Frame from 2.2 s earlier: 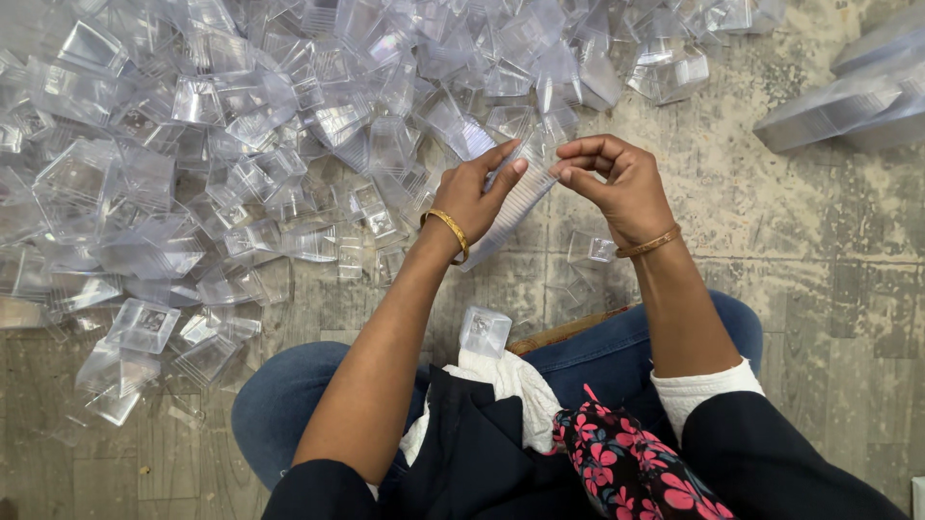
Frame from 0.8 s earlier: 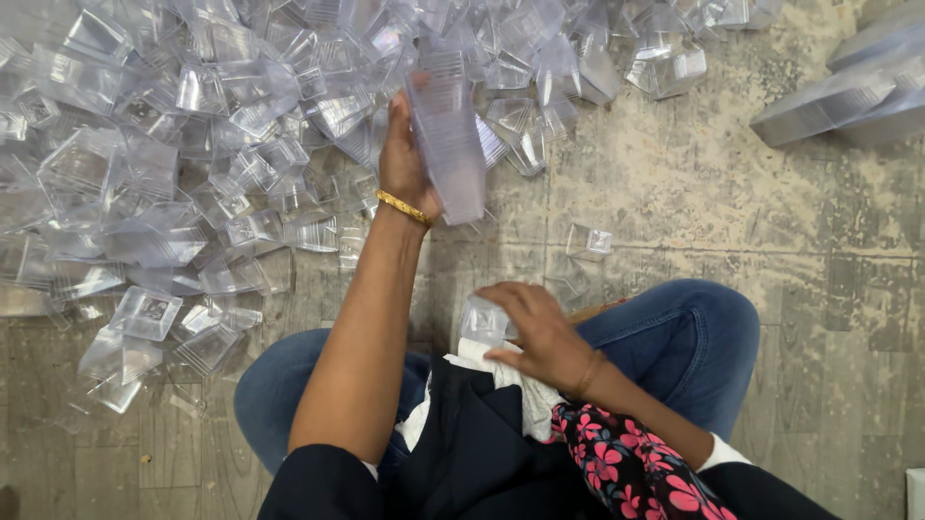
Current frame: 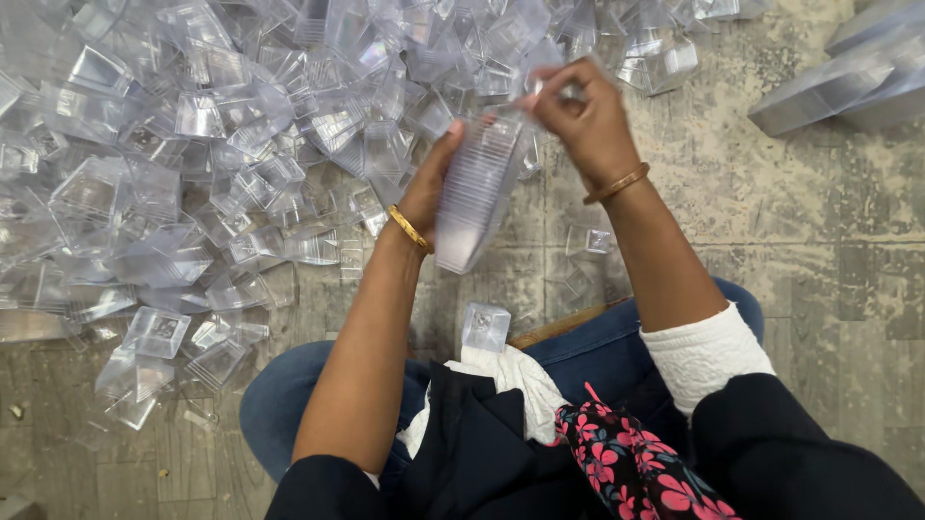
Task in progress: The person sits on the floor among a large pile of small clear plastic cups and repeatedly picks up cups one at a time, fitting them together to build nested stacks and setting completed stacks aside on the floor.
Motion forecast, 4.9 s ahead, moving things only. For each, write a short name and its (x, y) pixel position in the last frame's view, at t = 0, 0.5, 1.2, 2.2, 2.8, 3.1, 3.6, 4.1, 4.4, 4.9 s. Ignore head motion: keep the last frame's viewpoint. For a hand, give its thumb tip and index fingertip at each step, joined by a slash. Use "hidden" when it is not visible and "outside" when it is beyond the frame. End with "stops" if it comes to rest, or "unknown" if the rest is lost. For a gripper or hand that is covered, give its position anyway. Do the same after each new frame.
stack of clear plastic cups: (478, 191) (491, 203) (858, 66) hidden hidden hidden hidden hidden hidden hidden
stack of clear plastic cups: hidden hidden (461, 138) (473, 178) (398, 100) (391, 107) (426, 149) (473, 213) (489, 234) (455, 220)
few nested clear plastic cups: hidden hidden hidden hidden hidden hidden (518, 237) (554, 210) (550, 206) (544, 200)
left hand: (452, 120)/(495, 112) (460, 137)/(497, 141) (431, 133)/(432, 122) (408, 122)/(409, 107) (430, 133)/(388, 78) (423, 122)/(385, 68) (413, 115)/(406, 67) (476, 156)/(479, 138) (512, 200)/(504, 167) (487, 182)/(468, 163)
right hand: (533, 105)/(545, 94) (497, 252)/(501, 185) (815, 47)/(833, 62) (501, 186)/(480, 161) (460, 98)/(447, 87) (472, 150)/(476, 146) (543, 245)/(543, 240) (543, 250)/(536, 231) (533, 226)/(524, 194) (543, 228)/(534, 208)

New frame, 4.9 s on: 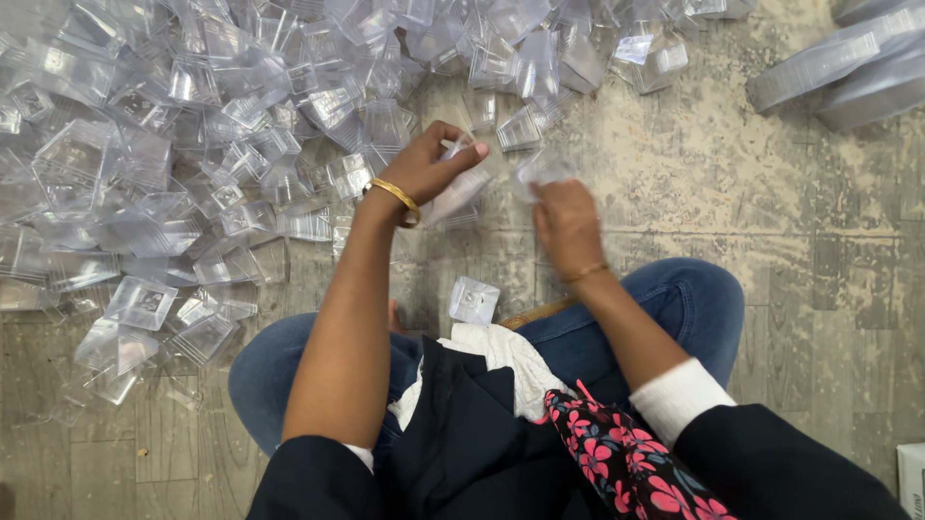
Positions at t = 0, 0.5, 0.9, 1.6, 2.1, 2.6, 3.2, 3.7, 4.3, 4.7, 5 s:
stack of clear plastic cups: (454, 188) (477, 182) (485, 182) (477, 166) (485, 171) (429, 145) (519, 180) (486, 188) (482, 176) (469, 168) (490, 203)
few nested clear plastic cups: (541, 176) (527, 201) (527, 201) (527, 201) (527, 201) (539, 178) hidden hidden hidden hidden hidden
clear plastic cup: hidden hidden hidden hidden hidden hidden (537, 67) (537, 67) (537, 67) (542, 77) (554, 145)
left hand: (485, 154)/(465, 139) (501, 174)/(498, 137) (503, 173)/(499, 138) (496, 153)/(486, 130) (493, 157)/(495, 131) (407, 90)/(420, 89) (517, 189)/(511, 139) (473, 139)/(500, 146) (458, 114)/(496, 130) (461, 113)/(480, 123) (506, 153)/(512, 141)
right hand: (537, 207)/(529, 187) (519, 193)/(519, 162) (535, 191)/(539, 160) (525, 182)/(528, 145) (551, 180)/(558, 146) (540, 210)/(530, 183) (543, 176)/(551, 149) (584, 147)/(585, 143) (607, 148)/(606, 149) (572, 93)/(572, 79) (572, 135)/(565, 134)

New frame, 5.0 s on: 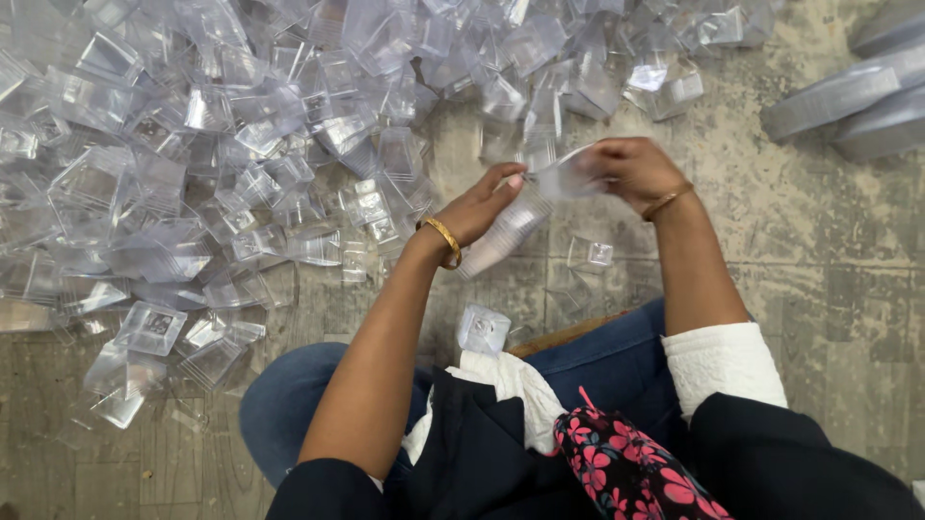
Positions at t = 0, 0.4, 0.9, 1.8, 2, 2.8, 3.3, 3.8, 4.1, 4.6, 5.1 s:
stack of clear plastic cups: (503, 234) (505, 207) (512, 211) (528, 225) (511, 230) (454, 172) (478, 209) (496, 233) (509, 223) (479, 205) (493, 208)
left hand: (519, 181)/(524, 167) (486, 153)/(515, 156) (493, 160)/(510, 156) (545, 205)/(536, 177) (537, 199)/(531, 174) (441, 117)/(446, 128) (462, 140)/(500, 144) (505, 168)/(529, 182) (515, 173)/(532, 152) (466, 136)/(495, 129) (468, 140)/(504, 133)
right hand: (585, 161)/(578, 159) (596, 166)/(579, 143) (505, 268)/(514, 206) (587, 203)/(582, 199) (645, 219)/(641, 213) (506, 341)/(504, 323) (516, 302)/(515, 292) (653, 148)/(646, 145) (561, 145)/(561, 124) (514, 269)/(514, 257) (539, 292)/(531, 256)

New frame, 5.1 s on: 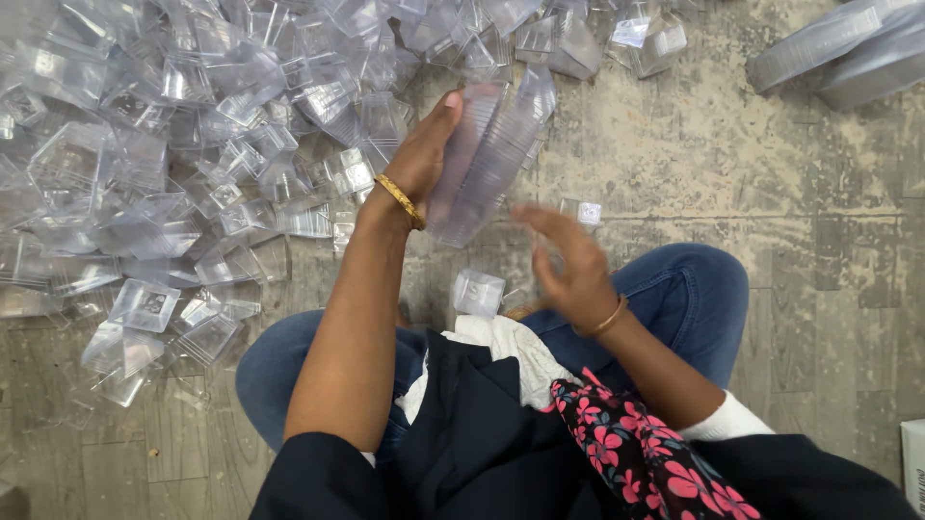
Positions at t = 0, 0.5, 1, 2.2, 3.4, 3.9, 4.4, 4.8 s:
stack of clear plastic cups: (480, 165) (493, 168) (500, 171) (573, 130) (512, 123) (501, 115) (482, 96) (543, 186)
left hand: (451, 94)/(487, 88) (482, 106)/(479, 85) (483, 114)/(479, 100) (538, 194)/(525, 86) (518, 169)/(473, 47) (505, 159)/(461, 42) (487, 145)/(438, 37) (528, 170)/(542, 91)
right hand: (530, 249)/(521, 212) (485, 217)/(541, 128) (497, 222)/(543, 123) (583, 154)/(655, 71) (565, 165)/(519, 160) (568, 189)/(522, 186) (577, 194)/(545, 178) (687, 81)/(665, 18)

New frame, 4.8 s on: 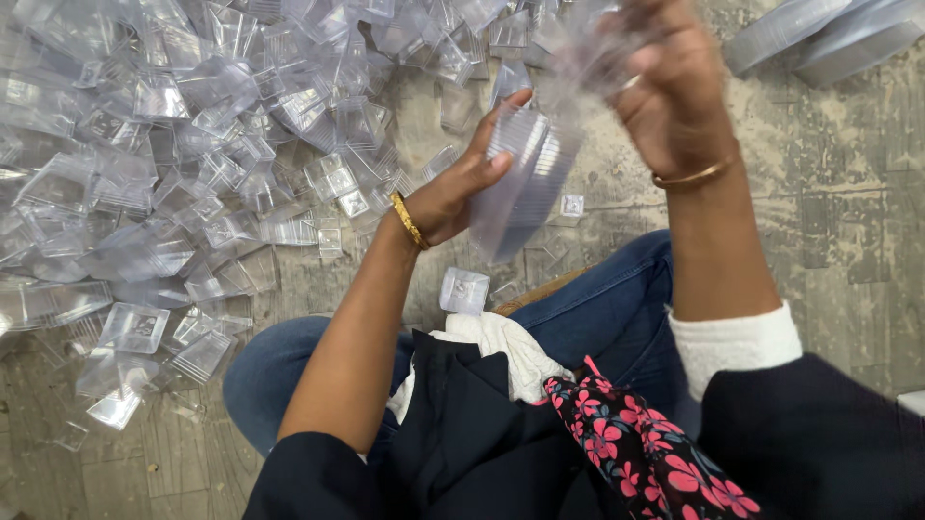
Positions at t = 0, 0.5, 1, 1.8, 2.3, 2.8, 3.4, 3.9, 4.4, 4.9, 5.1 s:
stack of clear plastic cups: (520, 181) (476, 153) (459, 134) (445, 108) (456, 111) (483, 159) (513, 184) (492, 177) (407, 162) (428, 220) (456, 220)
left hand: (502, 165)/(514, 85) (476, 114)/(469, 68) (451, 101)/(436, 54) (459, 134)/(400, 37) (460, 141)/(407, 40) (488, 133)/(487, 74) (522, 177)/(533, 123) (490, 155)/(497, 116) (336, 123)/(367, 79) (392, 165)/(416, 141) (434, 177)/(455, 150)
right hand: (649, 66)/(627, 5) (575, 186)/(585, 130) (482, 306)/(484, 252) (486, 207)/(515, 131) (487, 198)/(510, 130) (597, 139)/(641, 110) (572, 166)/(563, 166) (612, 156)/(601, 159) (481, 277)/(482, 248) (523, 102)/(519, 92) (517, 145)/(513, 135)

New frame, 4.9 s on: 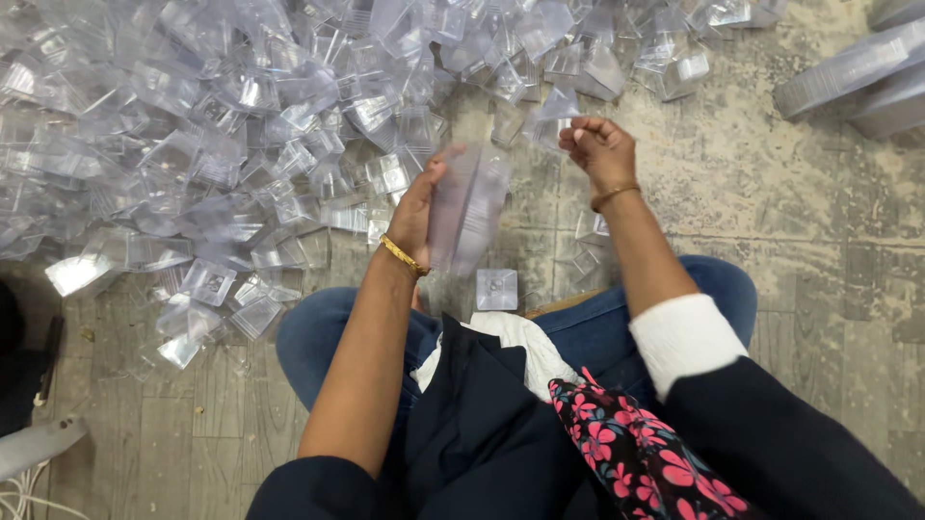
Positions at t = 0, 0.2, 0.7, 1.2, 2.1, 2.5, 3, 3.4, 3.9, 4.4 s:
stack of clear plastic cups: (467, 211) (491, 214) (479, 216) (721, 124) outside stops
short stack of clear plastic cups: (496, 289) (496, 289) (496, 289) (496, 289) (488, 284) (517, 275) hidden hidden hidden hidden
left hand: (442, 165)/(466, 147) (477, 178)/(499, 158) (463, 175)/(482, 156) (477, 177)/(481, 162) (493, 295)/(497, 246) (501, 273)/(510, 259) (470, 244)/(475, 224) (484, 230)/(483, 209) (565, 181)/(562, 143) (519, 214)/(519, 179)
right hand: (569, 121)/(565, 113) (557, 158)/(554, 148) (534, 197)/(513, 145) (687, 139)/(723, 133) (716, 123)/(729, 101) (528, 317)/(525, 261) unknown

